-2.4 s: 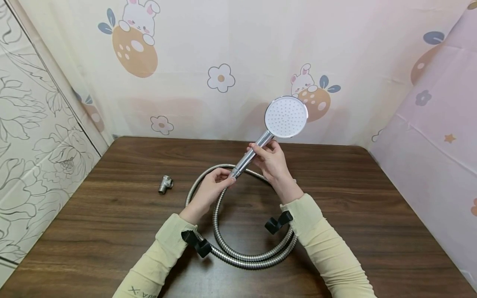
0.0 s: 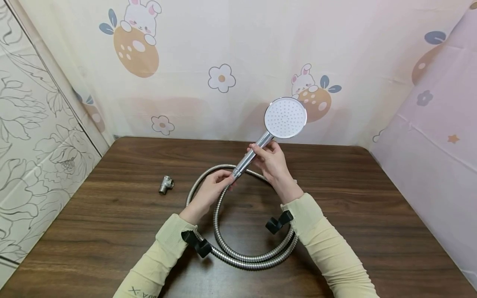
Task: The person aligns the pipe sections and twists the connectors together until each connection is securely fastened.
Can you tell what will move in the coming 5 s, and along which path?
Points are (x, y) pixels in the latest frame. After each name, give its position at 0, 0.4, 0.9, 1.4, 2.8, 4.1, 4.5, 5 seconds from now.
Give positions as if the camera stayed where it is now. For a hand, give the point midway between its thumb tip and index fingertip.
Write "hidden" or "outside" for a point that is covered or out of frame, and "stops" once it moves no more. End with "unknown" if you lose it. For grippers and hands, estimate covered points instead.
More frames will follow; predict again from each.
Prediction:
chrome handheld shower head: (274, 130) (274, 130) (274, 130) (274, 133) (265, 146) (261, 153) stops
left hand: (242, 178) (243, 177) (242, 176) (241, 178) (240, 188) stops
right hand: (265, 142) (265, 142) (265, 142) (263, 145) (259, 158) (259, 166) stops

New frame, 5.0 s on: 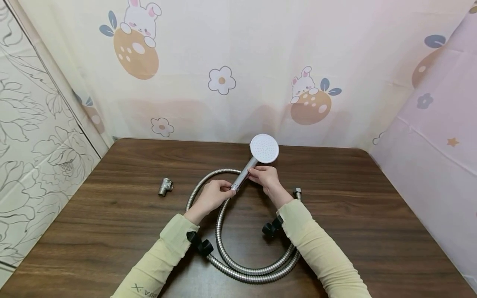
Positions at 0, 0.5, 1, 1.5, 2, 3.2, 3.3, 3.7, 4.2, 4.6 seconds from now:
left hand: (241, 190) (242, 192) (242, 191) (242, 192) (240, 190) (222, 179) (219, 178) (211, 177) (199, 174) (187, 174)
right hand: (258, 169) (258, 171) (256, 174) (254, 179) (258, 178) (287, 174) (290, 174) (299, 176) (304, 181) (307, 185)

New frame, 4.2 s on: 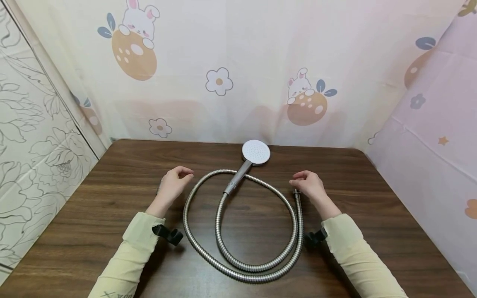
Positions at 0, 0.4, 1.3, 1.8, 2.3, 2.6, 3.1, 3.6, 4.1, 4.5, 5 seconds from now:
small metal angle valve: hidden hidden (165, 182) (165, 182) (167, 179) (170, 176) (175, 174) (183, 173) (190, 171) (194, 170) (201, 169)
left hand: (197, 174) (185, 174) (173, 180) (173, 182) (174, 179) (178, 175) (184, 173) (192, 170) (198, 167) (203, 168) (208, 165)
right hand: (301, 180) (304, 184) (303, 194) (303, 194) (303, 189) (303, 187) (297, 186) (291, 182) (284, 180) (283, 177) (277, 175)

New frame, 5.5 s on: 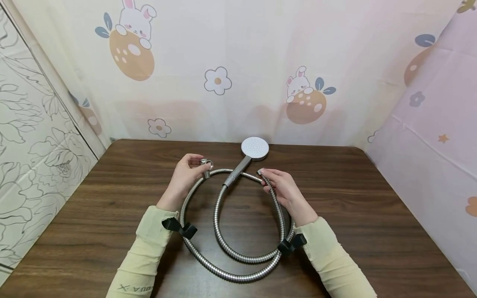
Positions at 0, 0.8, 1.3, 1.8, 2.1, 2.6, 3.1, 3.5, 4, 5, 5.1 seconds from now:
small metal angle valve: (206, 166) (213, 165) (218, 164) (222, 163) (224, 162) stops
left hand: (213, 162) (222, 161) (225, 159) (230, 159) (232, 158) stops
right hand: (268, 171) (254, 172) (248, 175) (242, 175) stops

